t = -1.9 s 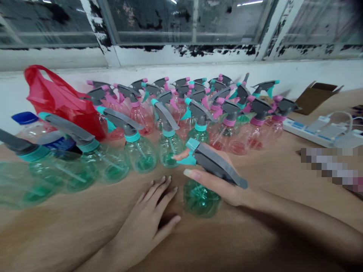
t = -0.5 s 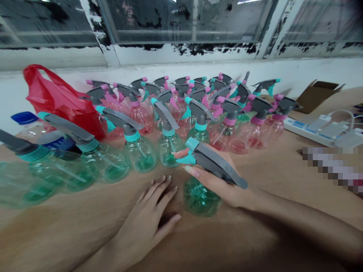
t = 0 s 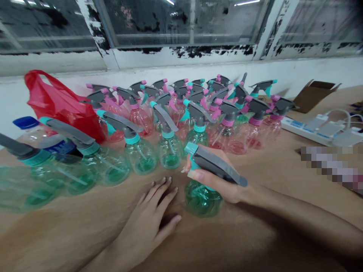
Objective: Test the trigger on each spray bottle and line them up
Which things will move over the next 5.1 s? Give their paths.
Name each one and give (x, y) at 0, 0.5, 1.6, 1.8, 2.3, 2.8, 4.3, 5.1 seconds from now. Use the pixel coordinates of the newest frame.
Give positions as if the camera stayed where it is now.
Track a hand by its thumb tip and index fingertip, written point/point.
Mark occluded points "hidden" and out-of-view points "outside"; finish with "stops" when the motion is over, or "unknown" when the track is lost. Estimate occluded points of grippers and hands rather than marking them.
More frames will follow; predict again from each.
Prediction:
green spray bottle: (204, 186) (203, 186) (208, 171) (208, 172) (218, 164) (228, 139) (223, 133) (223, 133)
pink spray bottle: (223, 132) (223, 132) (221, 129) (220, 130) (234, 128) (248, 127) (247, 137) (247, 137)
pink spray bottle: (250, 132) (250, 132) (250, 132) (249, 128) (262, 127) (277, 125) (277, 131) (277, 131)
pink spray bottle: (272, 126) (272, 126) (272, 126) (272, 126) (285, 122) (299, 120) (296, 123) (296, 123)
left hand: (176, 214)/(178, 189) (180, 208)/(179, 177) (207, 188)/(201, 163) (207, 189)/(201, 163) (221, 183)/(209, 158) (234, 157)/(223, 130) (210, 208)/(218, 184) outside
right hand: (188, 178)/(190, 176) (181, 184)/(190, 174) (219, 128)/(227, 118) (216, 127)/(224, 124) (228, 125)/(238, 125) (245, 123)/(252, 120) (227, 149)/(228, 141) (136, 235)/(141, 235)

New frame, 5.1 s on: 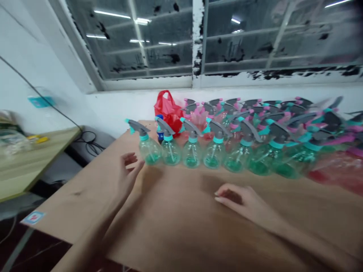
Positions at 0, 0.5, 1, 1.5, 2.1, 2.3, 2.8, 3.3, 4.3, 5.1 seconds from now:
green spray bottle: (149, 146) (148, 147) (155, 182) (233, 191) (288, 185) (288, 186) (290, 185) (292, 186) (288, 186) (289, 185)
left hand: (145, 159)/(135, 154) (149, 147)/(146, 142) (164, 198)/(149, 177) unknown
right hand: (219, 197)/(218, 199) (152, 183)/(151, 164) (153, 194)/(155, 164) (223, 182)/(218, 168) (287, 168)/(281, 162) (287, 168)/(278, 161) (292, 171)/(280, 160) (292, 165)/(287, 166) (286, 167)/(276, 155) (287, 165)/(281, 162)

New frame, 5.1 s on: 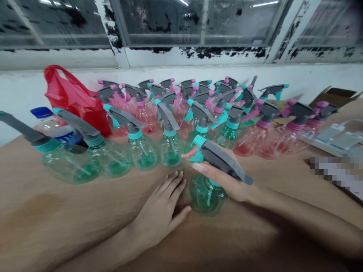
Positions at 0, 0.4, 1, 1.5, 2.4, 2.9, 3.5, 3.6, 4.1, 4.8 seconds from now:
right hand: (193, 168)/(191, 164) (193, 168)/(186, 158) (193, 168)/(188, 158) (193, 169)/(188, 159) (195, 170)/(189, 159) (195, 169)/(189, 159) (194, 169)/(195, 165) (193, 168)/(198, 170) (196, 170)/(190, 162) (196, 171)/(190, 162)

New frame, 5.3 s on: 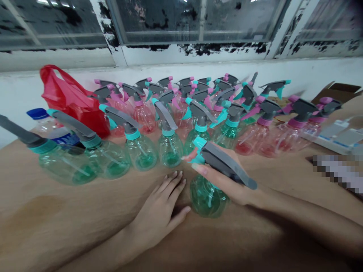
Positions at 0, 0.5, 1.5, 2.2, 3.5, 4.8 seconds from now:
green spray bottle: (210, 185) (208, 186) outside outside (10, 174) (10, 174)
green spray bottle: (62, 159) (62, 159) (62, 159) (63, 169) (138, 222) (197, 193)
left hand: (188, 208)/(186, 182) (187, 211)/(187, 180) outside/(35, 233) (8, 197)/outside (138, 265)/(126, 208) (184, 227)/(178, 182)
right hand: (194, 170)/(191, 165) (193, 170)/(188, 161) outside outside/(24, 138) (63, 255)/(106, 209) (188, 186)/(177, 174)

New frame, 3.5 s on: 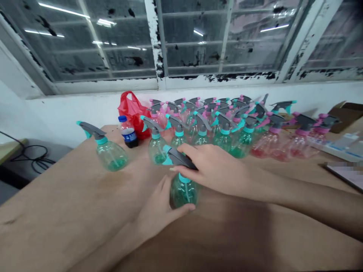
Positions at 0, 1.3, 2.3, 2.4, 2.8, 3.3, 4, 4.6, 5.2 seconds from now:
green spray bottle: (184, 186) (224, 172) (224, 170) (224, 171) (223, 170) stops
left hand: (191, 202)/(181, 171) (214, 196)/(207, 167) (209, 189)/(207, 171) stops
right hand: (175, 169)/(182, 160) (221, 160)/(216, 150) (215, 152)/(211, 146) (215, 153)/(210, 146) (213, 157)/(207, 144) (216, 157)/(208, 148) (216, 160)/(210, 147) (214, 152)/(208, 144) (215, 156)/(207, 137)

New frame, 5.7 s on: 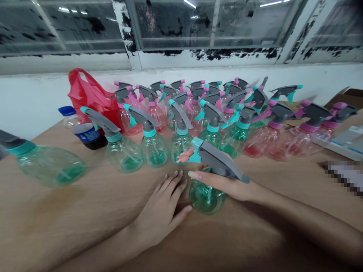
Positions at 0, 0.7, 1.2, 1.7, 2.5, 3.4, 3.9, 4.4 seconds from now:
right hand: (190, 178)/(181, 157) (192, 169)/(190, 163) (192, 168)/(185, 156) (193, 168)/(184, 155) (190, 169)/(192, 165) (194, 167)/(188, 159) stops

